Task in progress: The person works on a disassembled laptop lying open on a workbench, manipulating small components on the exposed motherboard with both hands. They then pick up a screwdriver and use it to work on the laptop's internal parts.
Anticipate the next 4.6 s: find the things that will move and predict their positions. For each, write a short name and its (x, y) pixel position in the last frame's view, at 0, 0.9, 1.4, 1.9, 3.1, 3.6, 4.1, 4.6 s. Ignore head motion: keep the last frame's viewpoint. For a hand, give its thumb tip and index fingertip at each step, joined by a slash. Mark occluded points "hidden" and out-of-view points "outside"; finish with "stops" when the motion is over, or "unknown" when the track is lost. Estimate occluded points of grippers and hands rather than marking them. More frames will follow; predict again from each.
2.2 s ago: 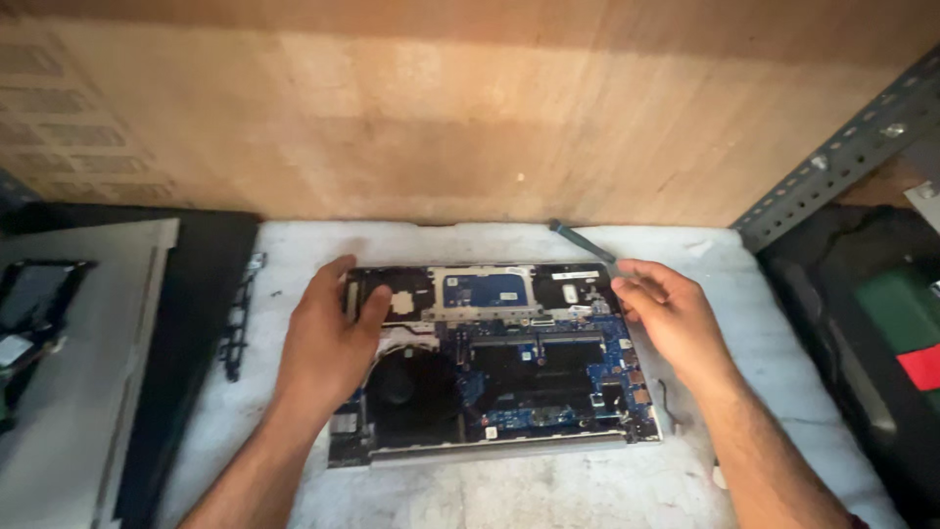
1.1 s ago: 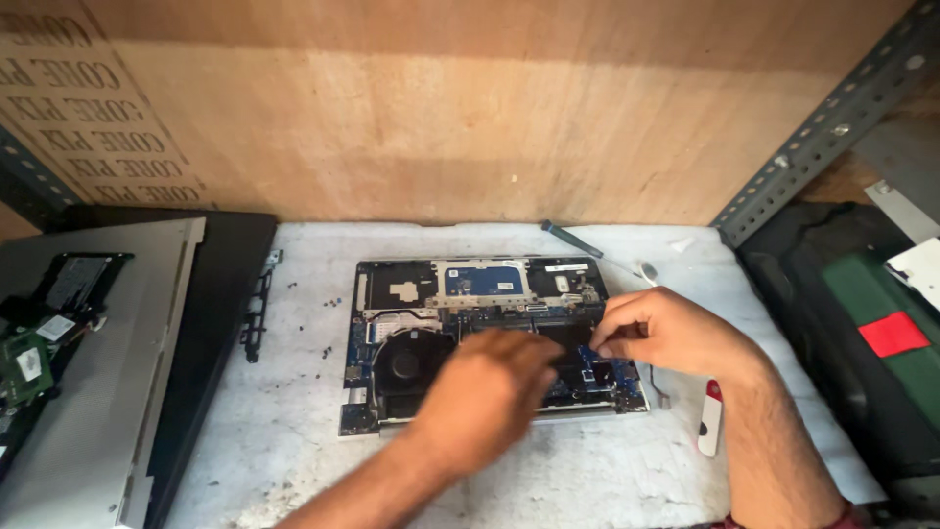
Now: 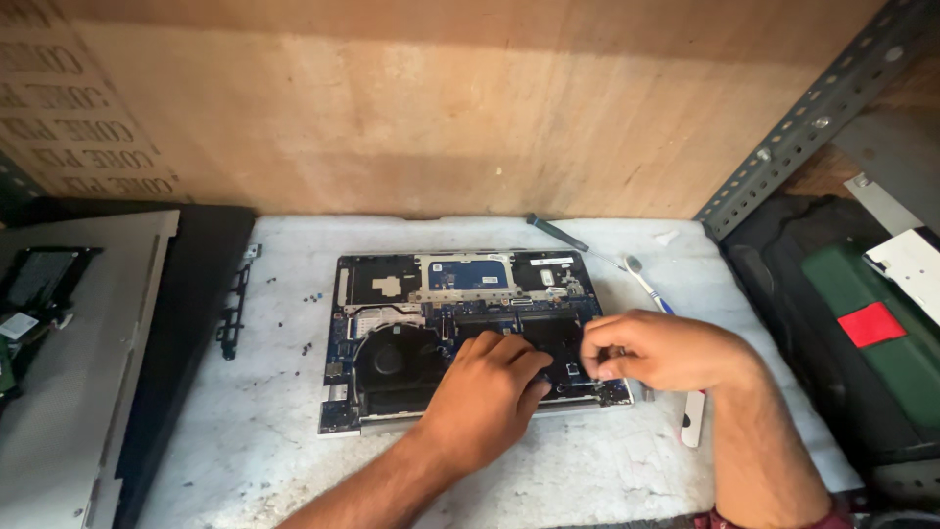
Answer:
left hand: (542, 394)/(545, 367) (567, 426)/(583, 396) (570, 433)/(596, 392) (573, 429)/(582, 393) (366, 290)/(336, 280) (360, 270)/(343, 269) (415, 300)/(415, 276) (460, 399)/(463, 396)
right hand: (601, 377)/(599, 374) (610, 380)/(609, 376) (597, 380)/(591, 376) (594, 376)/(584, 370) (589, 298)/(595, 286) (586, 293)/(592, 297) (581, 297)/(577, 278) (556, 349)/(547, 340)

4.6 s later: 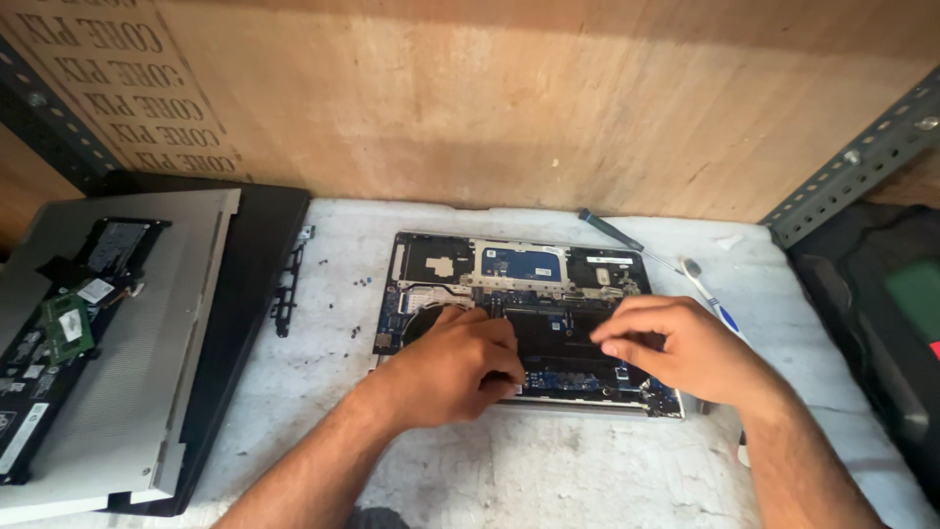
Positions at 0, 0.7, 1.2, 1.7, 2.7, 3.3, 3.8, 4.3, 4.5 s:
left hand: (506, 395)/(509, 392) (541, 400)/(532, 395) (570, 405)/(574, 389) (567, 432)/(577, 407) (564, 433)/(591, 386) (570, 441)/(583, 394) (580, 433)/(592, 387) (563, 433)/(593, 384) (567, 428)/(593, 384)
right hand: (607, 351)/(598, 342) (632, 402)/(606, 399) (632, 397)/(611, 390) (642, 434)/(616, 397) (630, 440)/(610, 395) (628, 428)/(620, 399) (626, 422)/(621, 390) stops

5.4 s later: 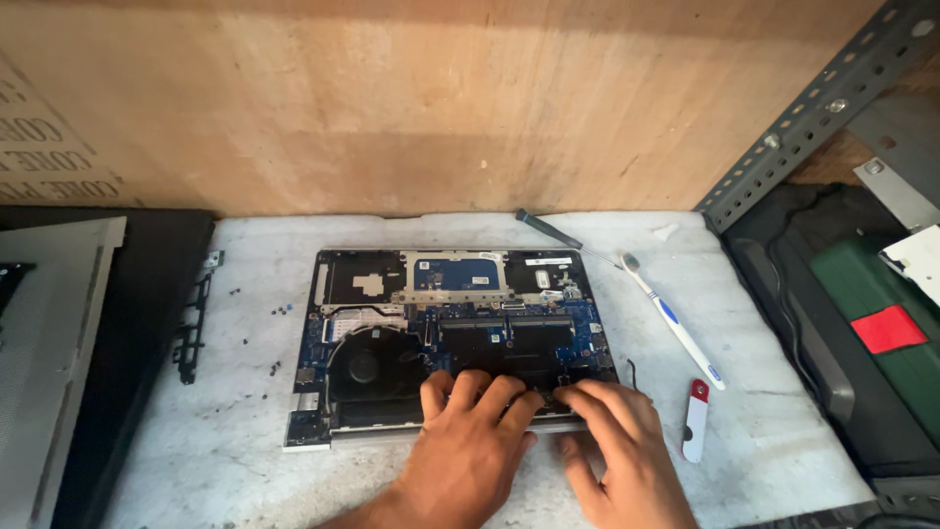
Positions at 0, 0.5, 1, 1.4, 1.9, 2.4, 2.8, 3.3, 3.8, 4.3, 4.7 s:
left hand: (529, 443)/(537, 399) (516, 453)/(535, 402) (513, 440)/(531, 401) (527, 443)/(541, 402) (513, 444)/(539, 398) (530, 452)/(535, 405) (532, 452)/(540, 408) (531, 452)/(536, 400) (518, 449)/(538, 408) (532, 450)/(534, 411) (512, 425)/(541, 394)
right hand: (568, 445)/(568, 394) (576, 452)/(569, 405) (572, 445)/(563, 403) (567, 449)/(563, 403) (570, 444)/(564, 398) (574, 447)/(565, 398) (572, 447)/(562, 408) (572, 444)/(572, 396) (578, 449)/(561, 412) (587, 449)/(555, 406) (568, 444)/(570, 398)

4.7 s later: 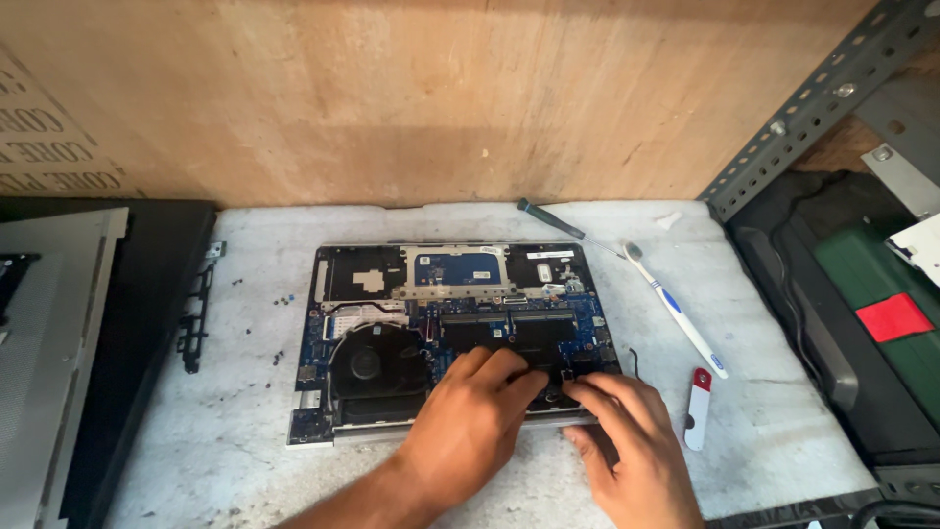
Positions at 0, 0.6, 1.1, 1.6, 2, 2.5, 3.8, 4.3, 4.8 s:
left hand: (514, 413)/(542, 382) (525, 405)/(546, 390) (525, 399)/(546, 389) (549, 396)/(559, 379) (549, 393)/(553, 363) (531, 403)/(547, 395) (515, 432)/(536, 401) stops
right hand: (570, 431)/(572, 387) (570, 433)/(579, 389) (573, 424)/(592, 419) (591, 417)/(577, 397) (569, 420)/(567, 392) (557, 410)/(563, 394) (565, 424)/(564, 398) (565, 431)/(560, 395) (565, 423)/(565, 390)

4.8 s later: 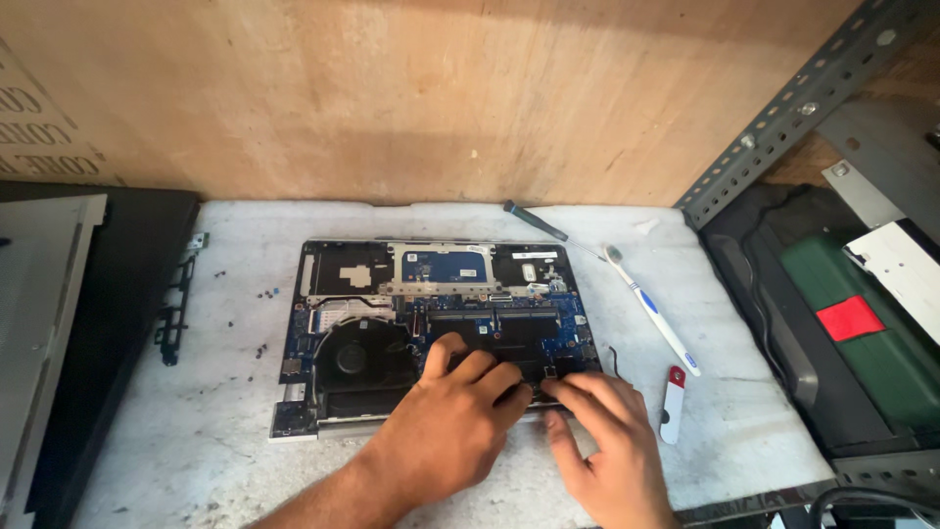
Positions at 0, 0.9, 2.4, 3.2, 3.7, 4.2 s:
left hand: (500, 426)/(520, 398) (498, 424)/(518, 392) (498, 424)/(519, 398) (499, 428)/(524, 390) (498, 410)/(524, 379) (518, 396)/(522, 390)
right hand: (549, 417)/(548, 385) (546, 421)/(540, 388) (554, 420)/(554, 398) (554, 437)/(540, 395) (564, 415)/(559, 372) (562, 417)/(557, 379)

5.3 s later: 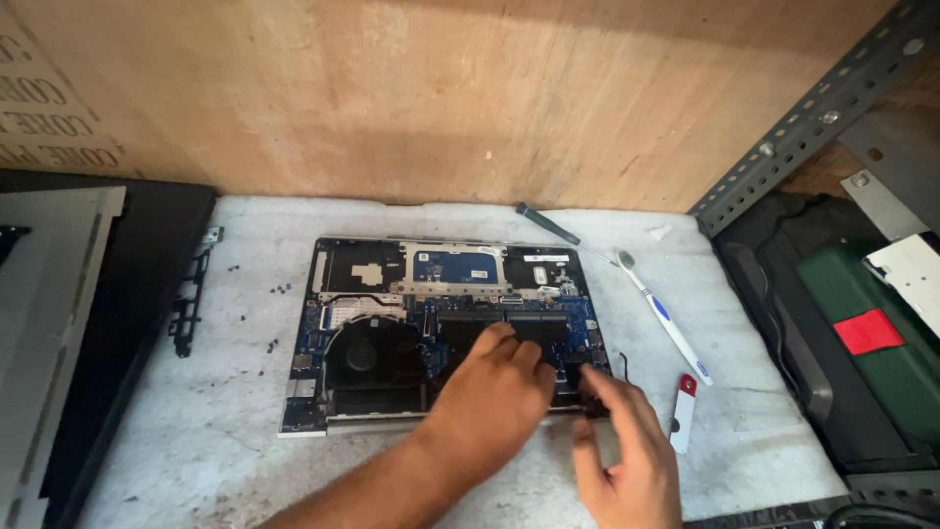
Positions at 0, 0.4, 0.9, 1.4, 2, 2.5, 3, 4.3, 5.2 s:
left hand: (531, 397)/(531, 389) (510, 399)/(524, 395) (524, 396)/(531, 388) (518, 407)/(529, 389) (555, 434)/(554, 371) stops
right hand: (584, 424)/(590, 371) (606, 431)/(626, 368) (635, 432)/(662, 375) (680, 434)/(695, 420) (587, 432)/(596, 385) (590, 432)/(590, 382) (591, 439)/(593, 391) (590, 439)/(598, 399) (604, 430)/(599, 396)

